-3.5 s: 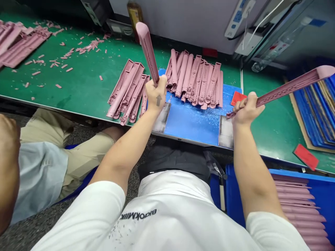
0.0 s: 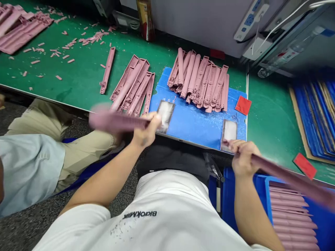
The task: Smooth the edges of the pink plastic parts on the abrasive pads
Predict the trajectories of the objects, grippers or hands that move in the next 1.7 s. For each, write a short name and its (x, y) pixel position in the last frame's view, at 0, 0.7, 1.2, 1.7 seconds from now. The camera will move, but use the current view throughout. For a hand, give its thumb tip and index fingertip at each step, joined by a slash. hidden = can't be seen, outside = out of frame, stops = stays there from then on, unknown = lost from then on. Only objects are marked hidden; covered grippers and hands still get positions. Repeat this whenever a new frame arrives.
long pink plastic part: (126, 123) (163, 52) (155, 122) (149, 102)
long pink plastic part: (280, 172) (294, 102) (245, 140) (274, 146)
left hand: (167, 102)/(154, 117) (174, 69)/(166, 86) (160, 115)/(158, 106) (168, 108)/(158, 109)
right hand: (245, 129)/(237, 142) (270, 102)/(248, 114) (237, 143)/(241, 137) (254, 136)/(257, 135)

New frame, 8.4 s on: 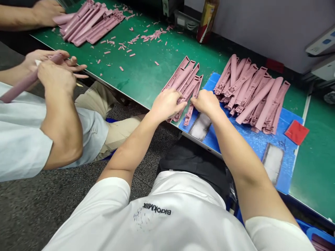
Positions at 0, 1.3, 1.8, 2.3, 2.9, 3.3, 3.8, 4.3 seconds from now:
long pink plastic part: (178, 87) (222, 92) (231, 99) (236, 103) (196, 95) (204, 97) (197, 93) (198, 129)
long pink plastic part: hidden outside outside outside outside outside outside (292, 181)
left hand: (179, 99)/(178, 99) (232, 120)/(204, 124) (236, 121)/(211, 130) (237, 119)/(212, 130) (213, 105)/(192, 116) (215, 104)/(194, 116) (213, 101)/(193, 114) (201, 134)/(193, 131)

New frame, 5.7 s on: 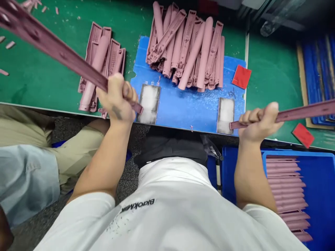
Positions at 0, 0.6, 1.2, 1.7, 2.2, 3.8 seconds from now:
long pink plastic part: (71, 59) (116, 49) (123, 32) (111, 24) hidden (84, 161)
long pink plastic part: (288, 115) (298, 66) (284, 51) (292, 58) (280, 60) (289, 167)
left hand: (116, 55)/(118, 86) (141, 62)/(130, 84) (148, 54)/(137, 68) (141, 47)/(136, 71) unknown
right hand: (281, 84)/(264, 109) (271, 73)/(257, 101) (255, 62)/(248, 85) (256, 65)/(249, 89) (260, 71)/(250, 96) (251, 122)/(235, 124)

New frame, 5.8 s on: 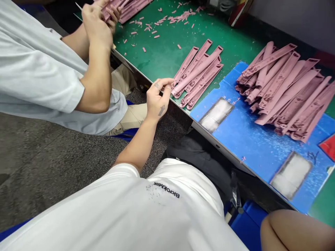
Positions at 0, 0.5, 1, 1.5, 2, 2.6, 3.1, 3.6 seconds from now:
long pink plastic part: (200, 84) (200, 84) (209, 75) (228, 55) (216, 64) (225, 55) (247, 56) (259, 51)
long pink plastic part: (205, 87) (205, 87) (278, 116) outside outside outside outside outside
left hand: (172, 80)/(174, 79) (177, 84)/(183, 82) (205, 86)/(208, 87) (230, 78)/(222, 89) (242, 73)/(225, 87) (243, 74)/(227, 84) (243, 72)/(231, 82) (250, 72)/(236, 77)

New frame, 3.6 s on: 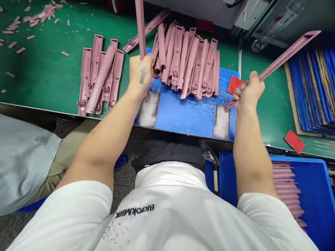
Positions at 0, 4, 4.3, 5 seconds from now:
long pink plastic part: (142, 38) (126, 87) (116, 59) (110, 52)
long pink plastic part: (273, 67) (248, 116) (282, 112) (293, 87)
left hand: (155, 59)/(146, 68) (147, 80)/(137, 93) (150, 75)/(135, 91) (141, 69)/(126, 91)
right hand: (248, 69)/(245, 85) (275, 89)/(272, 105) (254, 99)/(250, 117) (272, 92)/(254, 110)

